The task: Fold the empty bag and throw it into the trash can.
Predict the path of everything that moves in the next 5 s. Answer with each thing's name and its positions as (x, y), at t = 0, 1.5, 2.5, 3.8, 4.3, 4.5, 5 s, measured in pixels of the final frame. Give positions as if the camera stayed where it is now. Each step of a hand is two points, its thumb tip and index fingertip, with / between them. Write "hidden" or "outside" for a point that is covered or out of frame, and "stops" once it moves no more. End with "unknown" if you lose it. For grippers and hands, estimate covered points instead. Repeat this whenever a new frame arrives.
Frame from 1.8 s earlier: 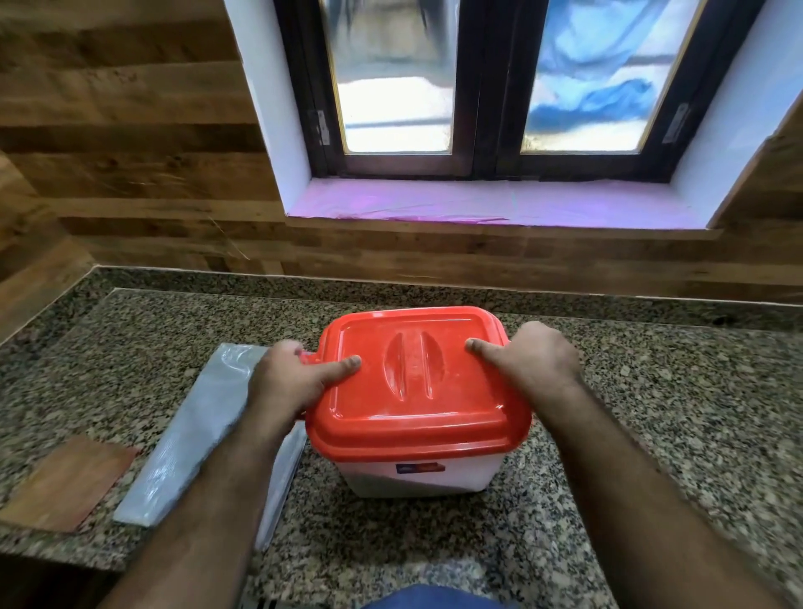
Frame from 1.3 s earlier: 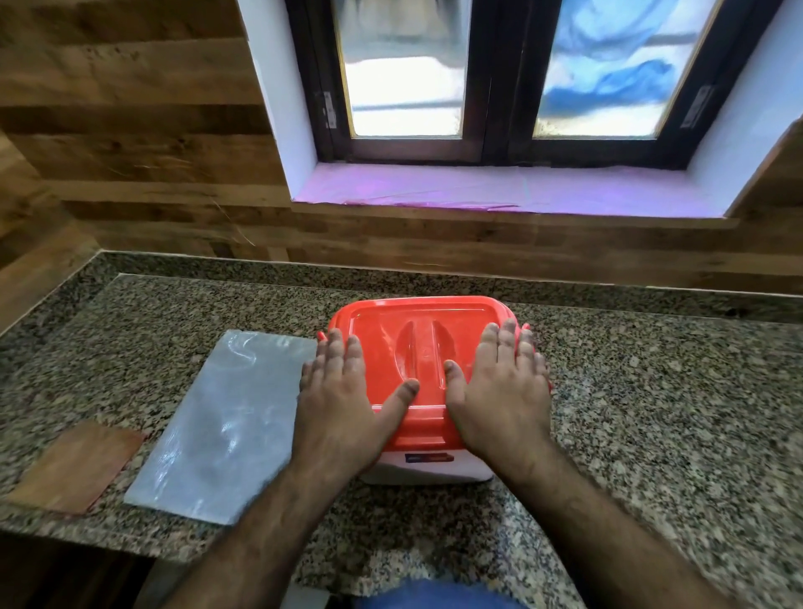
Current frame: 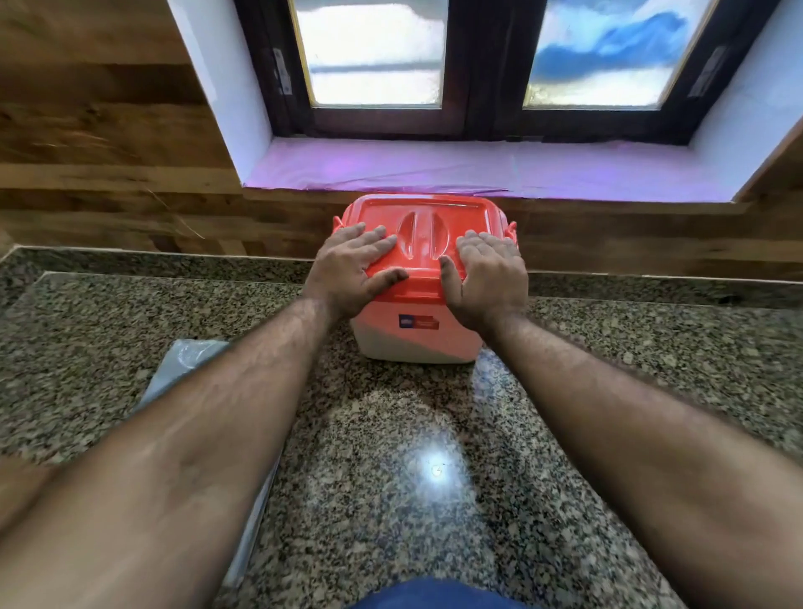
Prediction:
white plastic container with red lid: (422, 279) (402, 284) (402, 284) (402, 284) (402, 284) (402, 284) hidden
empty translucent plastic bag: (194, 377) (166, 465) (142, 499) (115, 437) (110, 460) (83, 493) outside
left hand: (408, 265)/(389, 237) (123, 437)/(117, 445) (102, 445)/(112, 440) (113, 434)/(130, 409) (83, 466)/(98, 444) (60, 500)/(59, 484) outside
right hand: (447, 254)/(466, 243) (269, 439)/(271, 435) (268, 441)/(265, 435) (170, 464)/(195, 420) (198, 441)/(173, 424) (168, 397)/(146, 446) outside

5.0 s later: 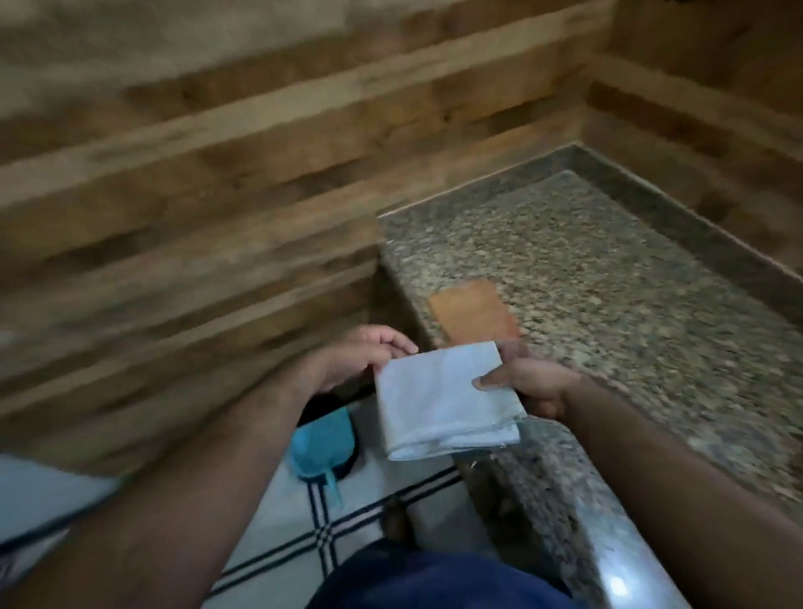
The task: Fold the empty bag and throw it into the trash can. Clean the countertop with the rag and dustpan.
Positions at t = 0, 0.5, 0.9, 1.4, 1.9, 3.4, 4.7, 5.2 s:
empty translucent plastic bag: (445, 399) (256, 422) (221, 444) (275, 475) (301, 420) (256, 420) hidden hidden
orange rag: (474, 315) (474, 315) (474, 315) (474, 315) (474, 315) (474, 315) (478, 311) (600, 290)
blue plastic dustpan: (321, 446) (321, 446) (321, 446) (320, 440) (378, 416) (349, 341) (721, 487) outside
left hand: (391, 367)/(411, 357) (243, 428)/(247, 414) (207, 450)/(205, 450) (264, 479)/(260, 478) (289, 430)/(289, 426) (266, 378)/(275, 377) (502, 342)/(479, 288) (619, 308)/(612, 286)
right hand: (470, 390)/(457, 370) (257, 386)/(263, 365) (304, 432)/(312, 437) (307, 487)/(326, 489) (367, 458)/(372, 458) (332, 394)/(337, 400) (693, 534)/(659, 565) (765, 602)/outside

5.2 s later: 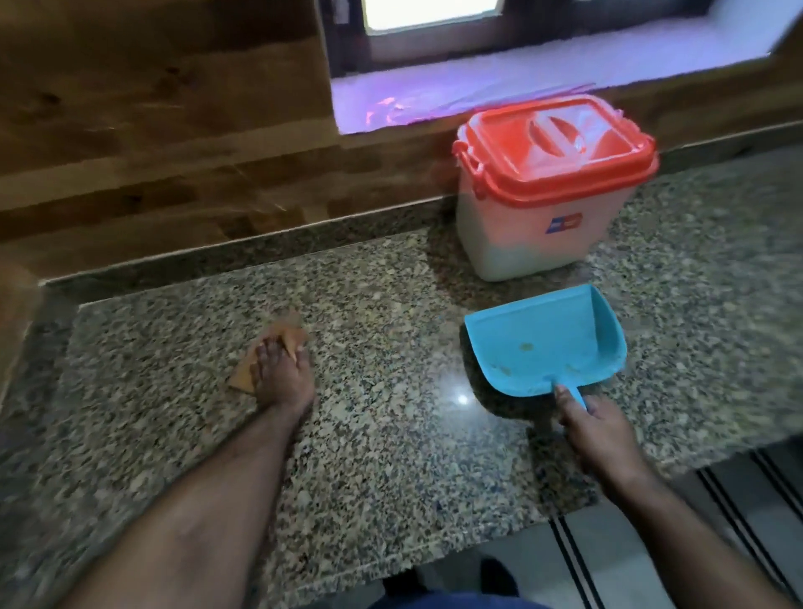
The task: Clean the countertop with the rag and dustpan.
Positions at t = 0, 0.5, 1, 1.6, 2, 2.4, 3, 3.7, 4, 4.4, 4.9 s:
orange rag: (270, 354) (497, 327) (600, 419) (365, 460) (361, 465) (655, 470) (670, 473) (677, 469) (543, 422) (663, 450) (717, 457)
blue plastic dustpan: (546, 342) (678, 407) outside outside (643, 580) (641, 556) (676, 551) (672, 549) (682, 552) (690, 555) (730, 567)
left hand: (300, 348)/(270, 341) (525, 350)/(517, 321) (612, 408)/(612, 421) (361, 470)/(375, 464) (388, 482)/(352, 462) (656, 475)/(658, 456) (680, 474)/(673, 468) (676, 456)/(679, 475) (552, 423)/(545, 422) (644, 448)/(647, 428) (722, 451)/(726, 448)
right hand: (560, 384)/(570, 429) (682, 457)/(673, 495) outside outside outside outside (685, 605)/outside (694, 601)/outside outside outside outside

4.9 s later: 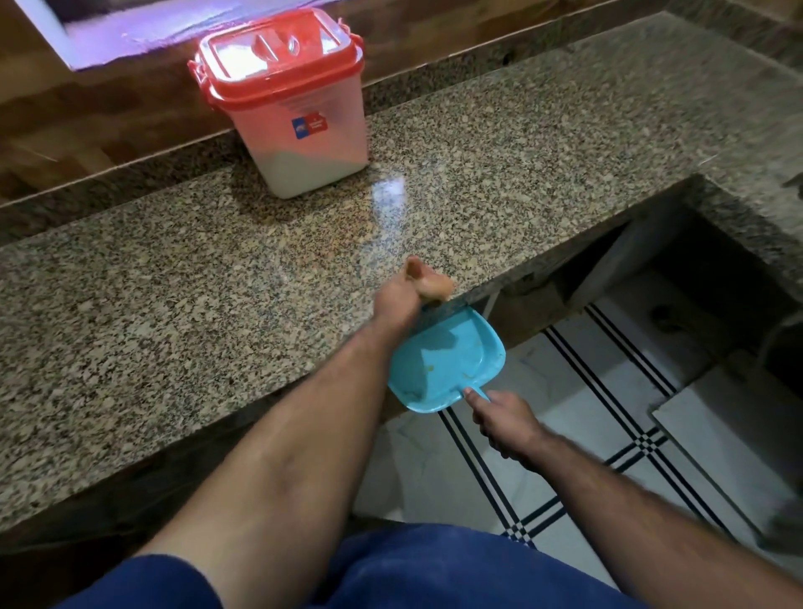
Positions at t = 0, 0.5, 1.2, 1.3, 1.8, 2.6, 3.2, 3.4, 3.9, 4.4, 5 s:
orange rag: (428, 281) (427, 293) (491, 255) (491, 237) (416, 240) (346, 327) outside outside outside outside outside
blue plastic dustpan: (445, 360) (452, 355) (471, 340) (478, 332) (486, 324) (448, 369) (303, 595) outside outside outside outside
left hand: (424, 274)/(435, 274) (420, 295)/(432, 294) (472, 241)/(474, 246) (484, 227)/(489, 227) (405, 242)/(409, 237) (333, 329)/(330, 316) outside outside outside outside outside
right hand: (466, 386)/(477, 416) (468, 378)/(478, 409) (490, 353)/(502, 381) (498, 347)/(510, 374) (525, 328)/(544, 348) (488, 364)/(510, 382) (337, 584)/(377, 586) outside outside outside outside

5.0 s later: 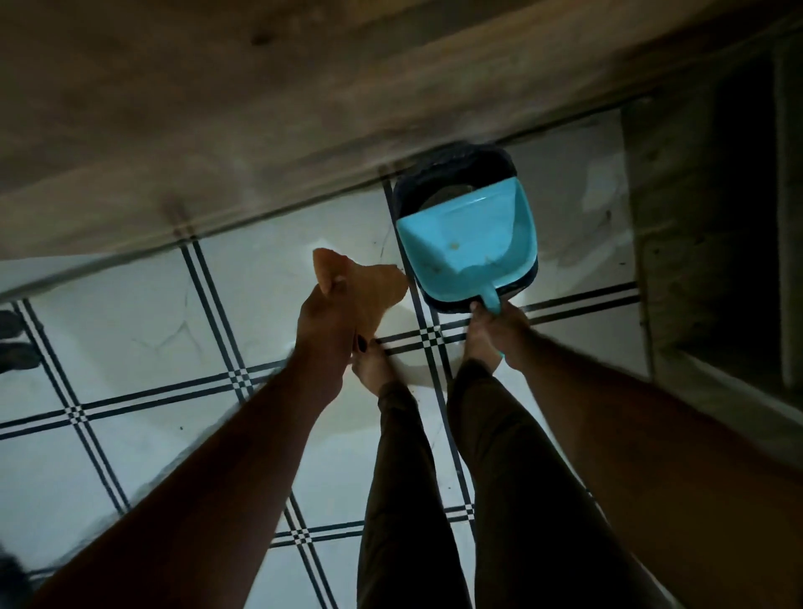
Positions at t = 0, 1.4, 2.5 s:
orange rag: (361, 289) outside hidden
blue plastic dustpan: (468, 241) (495, 254) (495, 254)
left hand: (366, 289)/(376, 291) outside unknown

